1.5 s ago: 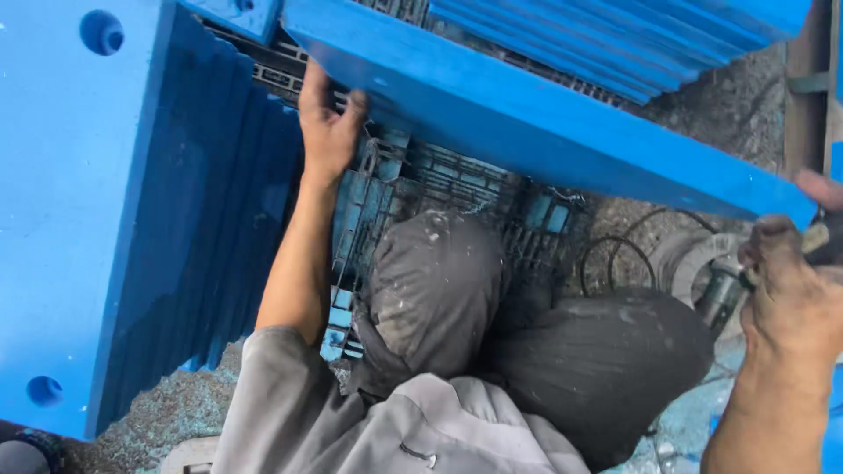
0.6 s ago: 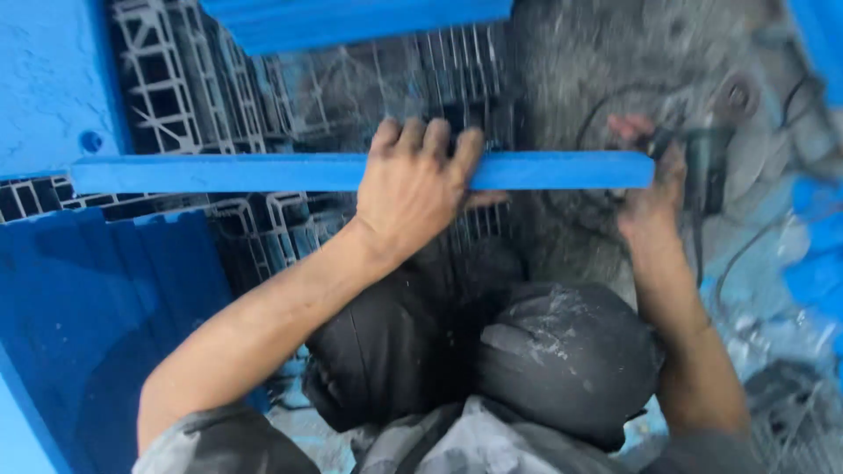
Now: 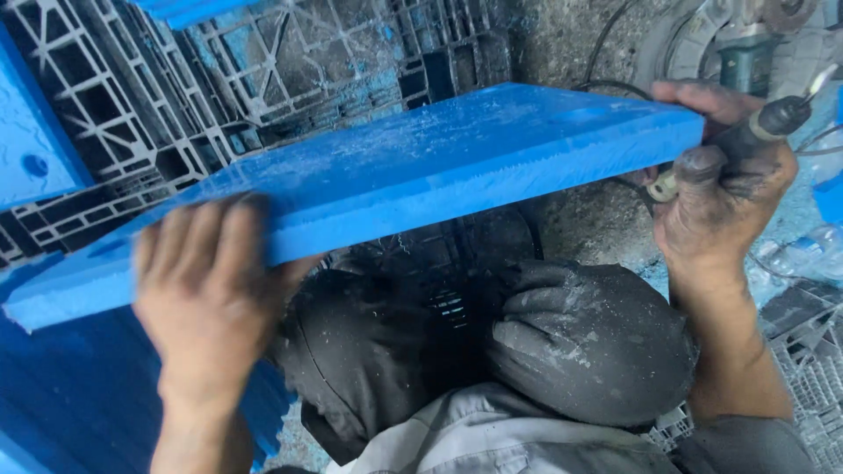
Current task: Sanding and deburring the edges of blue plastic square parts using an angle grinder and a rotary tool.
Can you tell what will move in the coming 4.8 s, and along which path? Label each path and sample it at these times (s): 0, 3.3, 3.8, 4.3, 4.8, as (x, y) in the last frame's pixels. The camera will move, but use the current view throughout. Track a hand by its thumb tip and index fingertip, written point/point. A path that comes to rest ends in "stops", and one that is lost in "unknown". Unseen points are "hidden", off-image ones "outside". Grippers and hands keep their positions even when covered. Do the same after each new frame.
blue plastic square plate: (395, 178) hidden hidden (461, 168) (453, 158)
handheld deburring tool: (731, 142) (592, 81) (585, 57) (594, 58) (565, 77)
right hand: (682, 168)/(693, 116) (586, 81)/(583, 60) (579, 66)/(579, 41) (590, 71)/(589, 45) (567, 65)/(568, 38)

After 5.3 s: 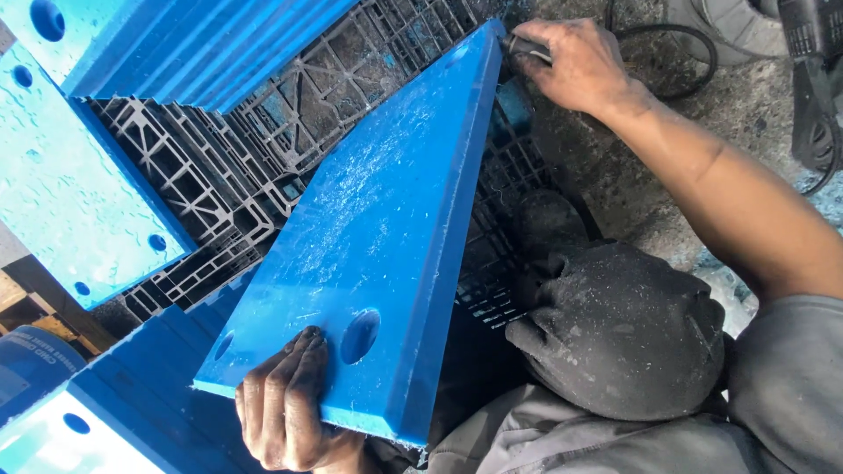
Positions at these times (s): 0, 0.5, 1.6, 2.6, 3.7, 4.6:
blue plastic square plate: (369, 237) (361, 239) (325, 242) (316, 240) (321, 227) (326, 225)
handheld deburring tool: (531, 50) (524, 60) (508, 49) (502, 86) (487, 79) (499, 74)
left hand: (358, 360)/(316, 342) (365, 352)/(319, 334) (338, 334)/(316, 317) (324, 332)/(316, 312) (342, 322)/(307, 311) (352, 317)/(314, 301)
right hand: (526, 64)/(518, 32) (522, 75)/(507, 42) (504, 62)/(494, 32) (504, 104)/(482, 66) (481, 95)/(465, 67) (491, 91)/(473, 57)

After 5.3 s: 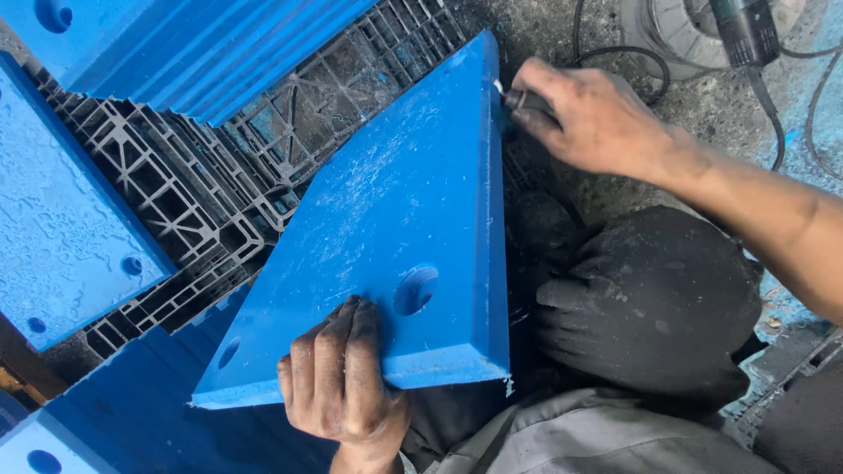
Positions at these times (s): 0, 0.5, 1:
handheld deburring tool: (529, 103) (525, 103) (533, 137)
left hand: (413, 320)/(367, 307) (403, 312)/(366, 301) (389, 331)/(362, 309)
right hand: (525, 125)/(518, 101) (520, 118)/(499, 90) (529, 151)/(515, 121)

